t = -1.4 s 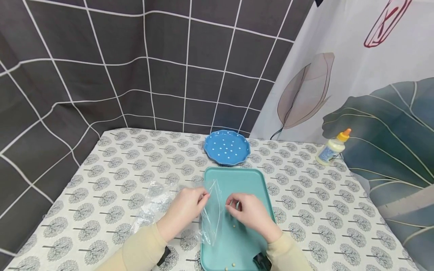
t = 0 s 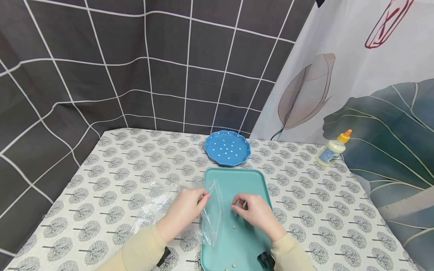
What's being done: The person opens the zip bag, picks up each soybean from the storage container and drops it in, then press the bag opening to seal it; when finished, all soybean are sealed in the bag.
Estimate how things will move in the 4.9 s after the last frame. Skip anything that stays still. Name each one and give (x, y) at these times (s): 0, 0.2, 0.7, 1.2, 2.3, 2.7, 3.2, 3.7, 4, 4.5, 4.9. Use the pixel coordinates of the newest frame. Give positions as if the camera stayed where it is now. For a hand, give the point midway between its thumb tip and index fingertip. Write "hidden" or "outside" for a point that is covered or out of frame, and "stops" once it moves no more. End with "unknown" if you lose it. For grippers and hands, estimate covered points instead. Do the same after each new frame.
small yellow soybean: hidden hidden (240, 213) (239, 212) (232, 207) (224, 207) hidden hidden hidden hidden hidden
right hand: (235, 209) (238, 209) (243, 211) (243, 213) (235, 209) (226, 210) (221, 211) (228, 209) (234, 209) (241, 213) (242, 214)

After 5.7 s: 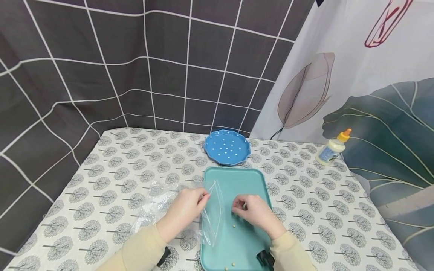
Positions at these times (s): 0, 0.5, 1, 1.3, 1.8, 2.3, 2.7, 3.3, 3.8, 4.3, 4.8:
small yellow soybean: (233, 209) (223, 208) (221, 208) hidden hidden hidden hidden hidden hidden hidden hidden
small yellow soybean: (234, 226) (234, 226) (234, 226) (234, 226) (234, 226) (234, 226) (233, 226) (227, 215) (221, 215) hidden hidden
right hand: (236, 211) (226, 210) (225, 210) (229, 211) (236, 220) (237, 230) (237, 229) (229, 217) (224, 218) (226, 218) (230, 230)

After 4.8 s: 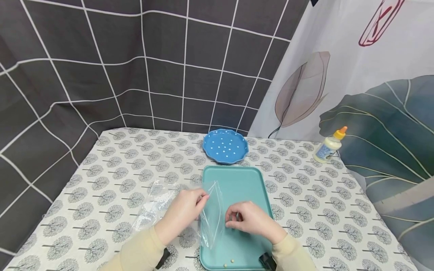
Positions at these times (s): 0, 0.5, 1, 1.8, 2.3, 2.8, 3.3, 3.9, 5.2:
small yellow soybean: (232, 260) (232, 260) (232, 260) (226, 242) (225, 218) (218, 210) hidden hidden hidden
right hand: (229, 227) (238, 256) (235, 262) (232, 242) (228, 220) (221, 213) (227, 219) (225, 248) (229, 267)

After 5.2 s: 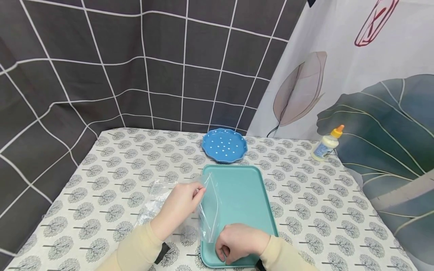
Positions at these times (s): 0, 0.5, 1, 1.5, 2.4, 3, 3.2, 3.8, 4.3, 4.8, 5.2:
clear plastic zip bag: (178, 209) (178, 209) (178, 209) (179, 209) (181, 209) (186, 207) (189, 209) (193, 211) (190, 215) stops
small yellow soybean: (224, 262) (225, 260) (221, 250) (223, 218) hidden hidden hidden hidden hidden hidden hidden
left hand: (207, 192) (207, 192) (207, 193) (208, 193) (207, 192) (195, 185) (190, 184) (211, 179) (220, 199) (220, 203) (220, 204)
right hand: (230, 264) (231, 259) (227, 251) (226, 221) (211, 236) (222, 221) (225, 210) (224, 199) (225, 199) (224, 203) (224, 204)

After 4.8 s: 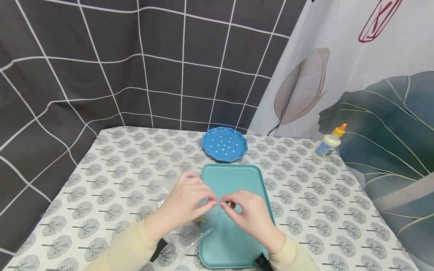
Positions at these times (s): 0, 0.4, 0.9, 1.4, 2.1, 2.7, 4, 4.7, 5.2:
clear plastic zip bag: (186, 218) (186, 218) (186, 219) (186, 219) (186, 220) (189, 223) (186, 225) (173, 225) (160, 225)
left hand: (218, 204) (219, 205) (219, 205) (219, 205) (218, 204) (209, 205) (154, 190) (119, 200) (120, 183)
right hand: (223, 204) (222, 205) (224, 206) (223, 206) (221, 208) (225, 213) (229, 206) (221, 204) (205, 191)

